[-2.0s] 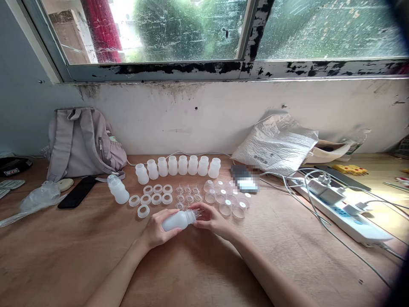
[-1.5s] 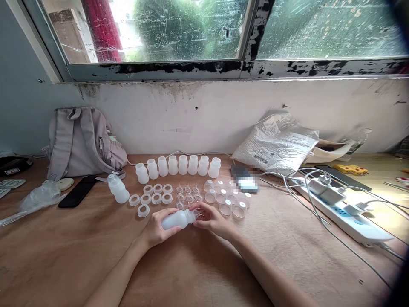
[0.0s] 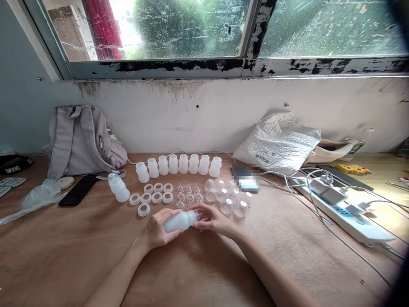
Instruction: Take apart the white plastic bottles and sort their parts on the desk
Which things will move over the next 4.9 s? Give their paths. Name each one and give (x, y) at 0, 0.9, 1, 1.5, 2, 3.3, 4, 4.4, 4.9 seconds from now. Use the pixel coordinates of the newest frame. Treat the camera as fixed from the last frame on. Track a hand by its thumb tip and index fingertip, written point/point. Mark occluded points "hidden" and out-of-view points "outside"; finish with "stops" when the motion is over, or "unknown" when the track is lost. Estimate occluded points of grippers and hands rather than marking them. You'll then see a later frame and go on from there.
white plastic baby bottle: (178, 223) (181, 224) (183, 224) (182, 222) (186, 222) (176, 213) (178, 218) (180, 225) (185, 230)
white collar with clear nipple: (193, 217) (196, 219) (196, 220) (196, 218) (197, 218) (188, 206) (193, 210) (194, 219) (199, 224)
clear plastic dome cap: (211, 196) (211, 196) (211, 196) (211, 196) (211, 196) (207, 193) (197, 208) (198, 218) (203, 223)
left hand: (181, 231)/(183, 211) (182, 230)/(185, 213) (182, 230)/(187, 215) (184, 231)/(185, 211) (183, 228)/(187, 212) (177, 220)/(176, 203) (180, 225)/(180, 206) (182, 233)/(183, 212) (187, 240)/(188, 218)
right hand: (195, 226)/(191, 212) (193, 214)/(196, 219) (193, 211)/(198, 222) (192, 219)/(197, 218) (192, 210)/(198, 217) (212, 196)/(212, 188) (201, 205)/(201, 204) (203, 211)/(198, 213) (207, 216)/(202, 222)

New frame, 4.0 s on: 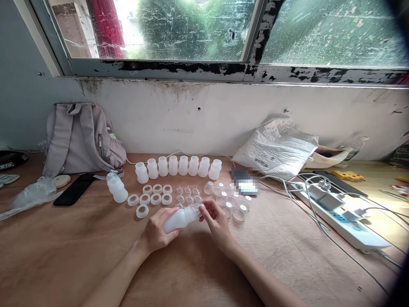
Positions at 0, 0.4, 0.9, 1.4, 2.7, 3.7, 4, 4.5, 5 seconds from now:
white plastic baby bottle: (177, 221) (179, 228) (184, 234) (189, 222) (147, 182) (130, 182) stops
white collar with clear nipple: (192, 212) (194, 222) (199, 228) (201, 215) (144, 167) (125, 170) stops
clear plastic dome cap: (197, 211) (198, 221) (202, 227) (206, 213) (143, 163) (124, 167) stops
white plastic screw ring: (142, 211) (142, 211) (142, 211) (142, 211) (142, 211) (142, 211) (142, 211) (142, 211) (152, 210)
left hand: (179, 228)/(179, 209) (182, 237)/(183, 215) (186, 243)/(187, 221) (181, 224)/(187, 208) (148, 167)/(144, 162) (129, 169)/(125, 166) (128, 169)/(125, 166) (127, 170)/(123, 167) (148, 205)/(147, 200)
right hand: (201, 208)/(201, 207) (203, 214)/(197, 216) (207, 219)/(202, 225) (204, 211)/(200, 210) (196, 216)/(193, 210) (194, 216)/(191, 214) (193, 216)/(191, 213) (195, 214)/(192, 212) (206, 203)/(205, 204)

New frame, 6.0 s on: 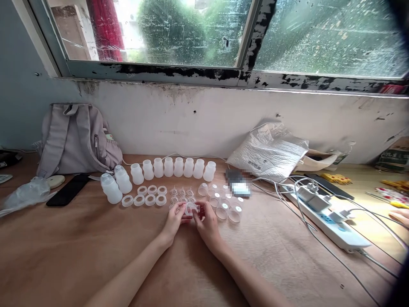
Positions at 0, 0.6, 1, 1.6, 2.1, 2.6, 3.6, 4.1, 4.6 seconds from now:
white plastic screw ring: (185, 208) (184, 210) (185, 211) (189, 213) (190, 216) (190, 215) (190, 213) (190, 213) (191, 217)
clear silicone nipple: (193, 207) (189, 209) (189, 210) (190, 213) stops
left hand: (187, 203)/(188, 203) (184, 206)/(186, 202) (183, 208)/(187, 201) (188, 209)/(192, 205) (191, 216)/(194, 208) (191, 222)/(195, 206) (190, 217)/(192, 206) (186, 214)/(190, 204) (188, 219)/(193, 209)
right hand: (195, 209)/(195, 204) (192, 214)/(188, 208) (193, 214)/(189, 208) (191, 209)/(189, 210) (192, 210)/(193, 215) (190, 211)/(191, 212) (190, 211)/(190, 211) (188, 212)/(189, 211) (189, 214)/(192, 216)

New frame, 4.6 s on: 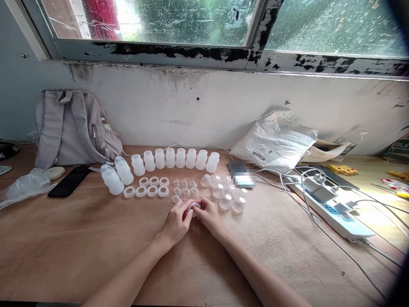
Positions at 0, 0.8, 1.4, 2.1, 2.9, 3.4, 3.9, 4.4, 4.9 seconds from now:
white plastic baby bottle: (138, 165) (138, 165) (138, 165) (138, 165) (138, 165) (139, 166) (162, 200) (174, 203) (175, 206)
white plastic screw ring: (194, 208) (193, 208) (191, 210) (186, 205) (185, 200) (186, 199) (187, 195) (187, 193) (191, 199)
clear silicone nipple: (195, 206) (193, 207) (192, 208) (191, 205) (190, 202) (191, 200) (192, 197) (193, 195) (197, 196)
left hand: (191, 210)/(196, 200) (188, 209)/(195, 203) (188, 207)/(193, 204) (185, 199)/(191, 200) (166, 178)/(160, 171) (143, 166)/(142, 166) (162, 202)/(165, 200) (181, 212)/(176, 195) (176, 213)/(179, 196)
right hand: (192, 205)/(195, 207) (193, 207)/(195, 208) (191, 205)/(194, 211) (193, 202)/(196, 210) (194, 202)/(197, 210) (194, 200)/(197, 208) (195, 198)/(196, 204) (197, 196)/(195, 200) (203, 198)/(198, 196)

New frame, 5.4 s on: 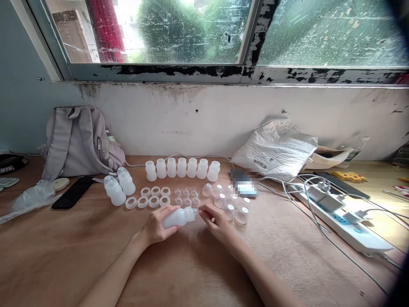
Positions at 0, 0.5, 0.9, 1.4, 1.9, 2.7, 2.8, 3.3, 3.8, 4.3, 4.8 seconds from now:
white plastic baby bottle: (175, 219) (176, 222) (179, 226) (180, 230) (178, 220) (180, 222) (180, 222) (178, 226) (176, 226) (180, 226) (186, 220)
white plastic screw ring: (190, 214) (190, 219) (192, 216) (194, 213) (190, 206) (194, 214) (194, 214) (194, 217) (191, 220) (194, 218) (195, 208)
clear silicone nipple: (196, 212) (196, 218) (197, 212) (199, 209) (195, 202) (199, 210) (200, 210) (199, 214) (197, 219) (199, 217) hidden
clear plastic dome cap: (228, 212) (228, 212) (228, 212) (228, 212) (228, 212) (206, 208) (204, 210) (199, 215) (197, 219) (198, 217) (198, 205)
left hand: (178, 227)/(181, 207) (180, 231)/(185, 211) (184, 224)/(187, 216) (182, 215)/(193, 224) (184, 218)/(186, 209) (186, 225)/(187, 210) (186, 226)/(187, 210) (186, 227)/(188, 213) (184, 229)/(187, 218) (188, 228)/(189, 219) (186, 230)/(187, 209)
right hand: (200, 211)/(199, 216) (199, 212)/(203, 220) (197, 219)/(191, 203) (201, 217)/(191, 207) (200, 210)/(199, 202) (211, 201)/(214, 209) (210, 203)/(213, 211) (206, 206)/(211, 215) (203, 212)/(205, 221) (201, 211)/(203, 218) (208, 210)/(199, 205)

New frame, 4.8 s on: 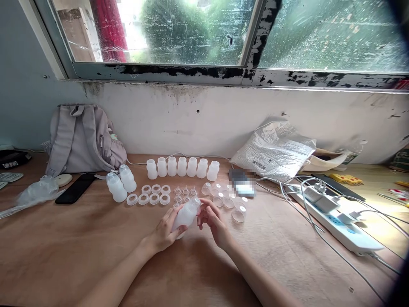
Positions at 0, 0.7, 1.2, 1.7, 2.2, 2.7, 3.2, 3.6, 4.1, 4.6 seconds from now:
white plastic baby bottle: (185, 217) (183, 220) (152, 179) (139, 174) stops
white plastic screw ring: (194, 205) (183, 206) (149, 166) (136, 163) stops
clear plastic dome cap: (197, 202) (183, 202) (148, 162) (135, 160) stops
white plastic screw ring: (165, 199) (165, 199) (165, 199) (165, 199) (165, 199) (165, 199) (168, 200) (174, 206) (174, 212) (177, 210)
left hand: (185, 226)/(186, 207) (190, 212)/(188, 197) (152, 160)/(150, 158) (141, 160)/(139, 159) (140, 161)/(139, 160) (147, 170)/(147, 164) (168, 204)/(169, 202) (174, 211)/(177, 204) (175, 217)/(178, 206) (176, 204)/(177, 206)
right hand: (207, 207)/(198, 202) (206, 204)/(199, 203) (207, 203)/(199, 202) (200, 206)/(195, 205) (196, 208)/(191, 209) (193, 210)/(189, 210) (183, 212)/(181, 208) (178, 212)/(179, 214) (185, 211)/(180, 210) (185, 213)/(178, 205)

